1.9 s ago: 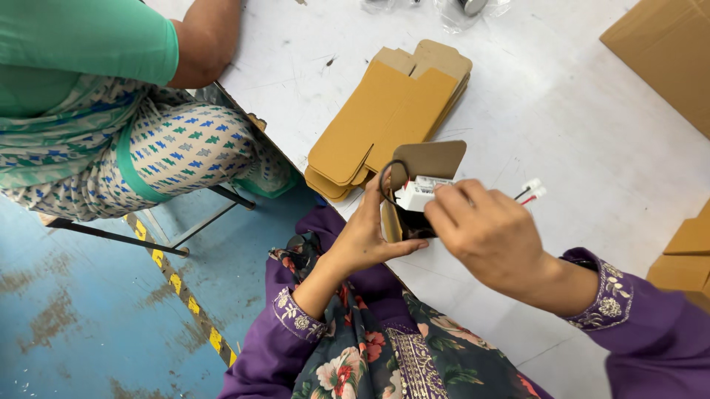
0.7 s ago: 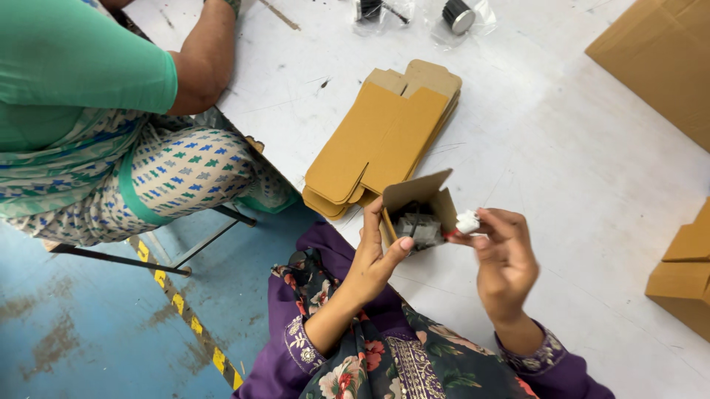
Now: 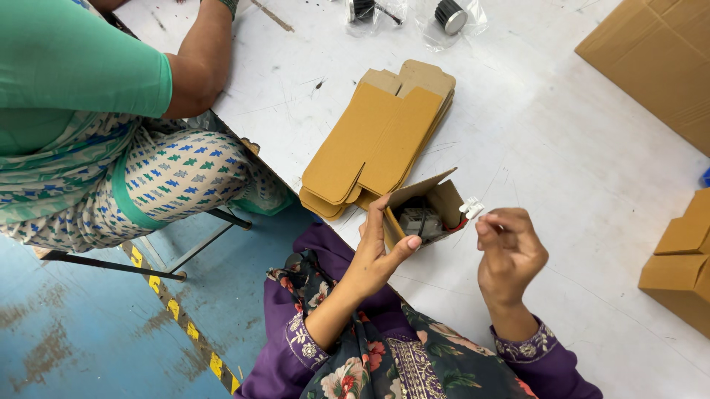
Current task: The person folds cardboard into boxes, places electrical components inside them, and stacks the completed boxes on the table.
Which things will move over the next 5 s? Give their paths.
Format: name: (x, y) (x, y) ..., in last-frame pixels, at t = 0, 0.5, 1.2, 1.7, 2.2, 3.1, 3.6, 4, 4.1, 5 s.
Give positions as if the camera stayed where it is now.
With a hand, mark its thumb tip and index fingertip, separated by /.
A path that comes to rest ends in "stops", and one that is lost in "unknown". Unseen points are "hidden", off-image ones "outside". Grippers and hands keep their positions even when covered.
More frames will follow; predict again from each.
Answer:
small yellow-brown cardboard box: (423, 215) (421, 213) (421, 209) (426, 206) (433, 209) (426, 221) (424, 222) (422, 228) (422, 228) (418, 237)
white LED driver with wires: (423, 222) (421, 220) (422, 216) (422, 217) (444, 214) hidden hidden hidden hidden hidden
left hand: (420, 240)/(399, 193) (420, 242)/(399, 188) (417, 235)/(398, 186) (423, 239)/(408, 186) (440, 226)/(416, 188) (411, 211)/(413, 185) (412, 224)/(414, 196) (408, 233)/(407, 210) (406, 235)/(407, 217) (399, 278)/(408, 248)
right hand: (472, 221)/(480, 215) (450, 223)/(466, 200) (451, 205)/(455, 202) (432, 217)/(426, 217) (475, 220)/(478, 212) (440, 222)/(431, 197) (431, 229)/(441, 194) (426, 261)/(434, 194) (436, 265)/(433, 196) (462, 248)/(431, 231)

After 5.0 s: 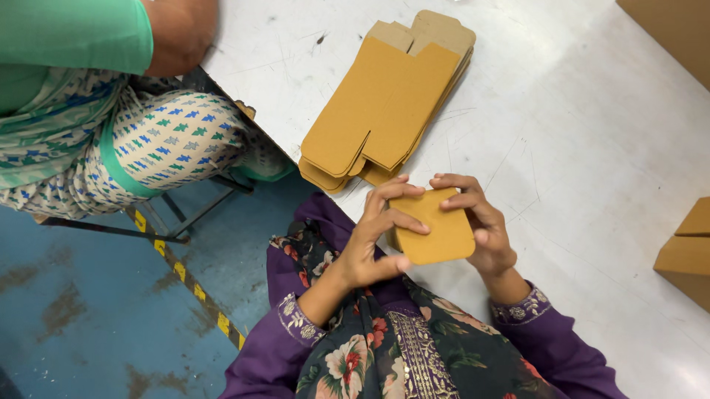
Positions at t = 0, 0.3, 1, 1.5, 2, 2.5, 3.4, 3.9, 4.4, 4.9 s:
small yellow-brown cardboard box: (433, 225) (428, 224) (430, 220) (429, 222) (543, 225) outside outside outside stops
yellow-brown folding cardboard box: (386, 96) (386, 96) (386, 96) (386, 96) (386, 96) (386, 96) (386, 96) (386, 96) (389, 99) (468, 155)
left hand: (408, 265)/(419, 233) (421, 265)/(419, 225) (424, 256)/(435, 236) (419, 263)/(446, 243) (436, 254)/(413, 198) (435, 237)/(432, 204) (395, 223)/(394, 201) (356, 125)/(323, 93) (359, 134)/(332, 106) (404, 212)/(383, 179)
right hand: (480, 236)/(446, 214) (443, 257)/(441, 207) (455, 246)/(438, 227) (461, 235)/(451, 229) (504, 266)/(523, 194) outside outside (413, 153)/(425, 122) (400, 167)/(425, 124) (505, 157)/(510, 133)

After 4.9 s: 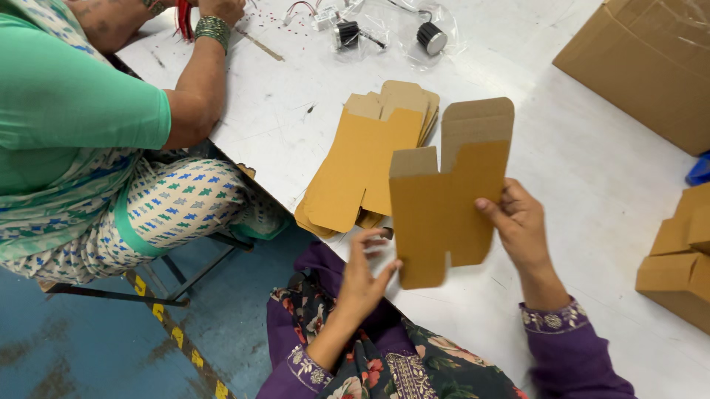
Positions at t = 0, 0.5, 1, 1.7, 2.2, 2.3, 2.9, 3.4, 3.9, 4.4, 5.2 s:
yellow-brown folding cardboard box: (447, 199) (442, 240) (418, 278) (430, 254) (433, 275) (432, 276) (433, 285) (436, 286) (435, 287) (443, 289) (447, 299)
left hand: (396, 256)/(374, 227) (429, 267)/(402, 219) (401, 283)/(390, 268) (433, 282)/(415, 223) (433, 284)/(425, 256) (432, 284)/(410, 244) (412, 273)/(401, 231) (434, 305)/(425, 272) (423, 277)/(423, 254) (433, 289)/(438, 262) (448, 297)/(431, 253)
right hand: (479, 199)/(480, 178) (454, 224)/(449, 197) (415, 289)/(431, 227) (431, 293)/(451, 216) (440, 299)/(446, 251) (439, 299)/(445, 252) (438, 307)/(445, 258) (439, 304)/(461, 242) (443, 301)/(460, 242) (453, 294)/(465, 256) (477, 293)/(462, 268)

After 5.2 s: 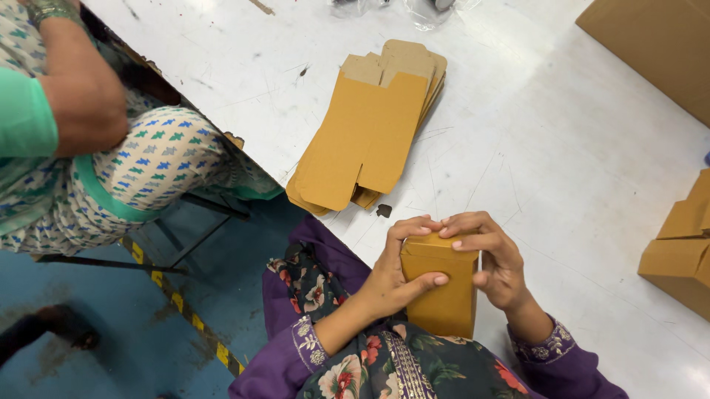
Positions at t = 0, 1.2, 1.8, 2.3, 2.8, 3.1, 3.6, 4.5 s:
yellow-brown folding cardboard box: (440, 279) (405, 251) (430, 274) (427, 216) (418, 212) (394, 215) (424, 214) (423, 216)
left hand: (442, 277)/(426, 230) (386, 228)/(358, 217) (365, 226)/(376, 221) (425, 281)/(427, 245) (406, 255)/(418, 238) (410, 250)/(348, 191) (430, 248)/(389, 199) (428, 245)/(387, 199)
right hand: (473, 276)/(459, 248) (492, 227)/(477, 191) (412, 250)/(422, 215) (414, 252)/(450, 204) (403, 252)/(441, 208) (404, 257)/(422, 204) (454, 199)/(458, 172) (465, 55)/(479, 28)

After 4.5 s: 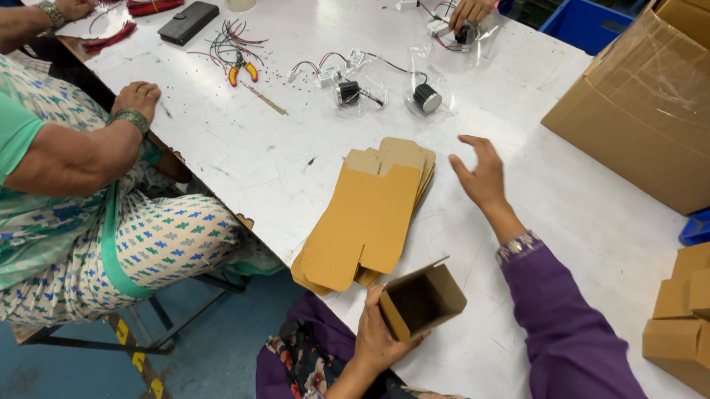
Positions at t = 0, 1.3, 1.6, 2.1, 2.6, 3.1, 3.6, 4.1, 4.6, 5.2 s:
bagged LED lamp with wired driver: (426, 98) (474, 145) (508, 228) (511, 248) (519, 256) (544, 249) (534, 229) (533, 231) (575, 287) (443, 313)
left hand: (428, 331)/(386, 284) (427, 329)/(390, 281) (426, 336)/(387, 288) (427, 346)/(390, 293) (426, 344)/(393, 293) (426, 344)/(392, 291) (426, 343)/(393, 291) (427, 342)/(391, 292) (430, 340)/(394, 291) (432, 337)/(399, 284)
right hand: (451, 157)/(461, 137) (468, 152)/(472, 140) (499, 238)/(504, 226) (489, 261)/(533, 225) (520, 231)/(538, 212) (596, 233)/(579, 236) (570, 227)/(556, 215) (567, 224)/(546, 214) (630, 304)/(618, 265) (462, 314)/(477, 316)

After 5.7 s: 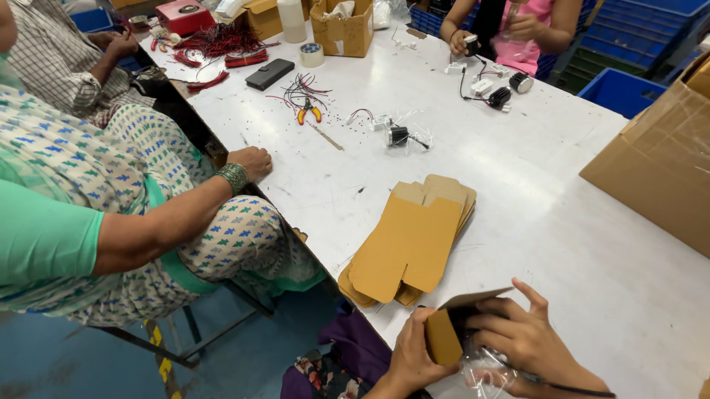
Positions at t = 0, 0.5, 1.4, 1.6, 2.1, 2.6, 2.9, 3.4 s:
yellow-brown folding cardboard box: (460, 330) (471, 322) (465, 318) (460, 313) (462, 316) (459, 317) (460, 318) (454, 320)
bagged LED lamp with wired driver: (472, 336) (482, 328) (477, 323) (470, 319) (468, 322) stops
left hand: (460, 365)/(436, 314) (464, 362)/(436, 310) (460, 355)/(431, 306) stops
right hand: (471, 369)/(477, 344) (476, 350)/(522, 293) (507, 378)/(515, 343) (547, 363)/(567, 335) (624, 338)/(588, 310) (612, 347)/(580, 306) (511, 332)/(535, 295) (458, 317)/(474, 302)

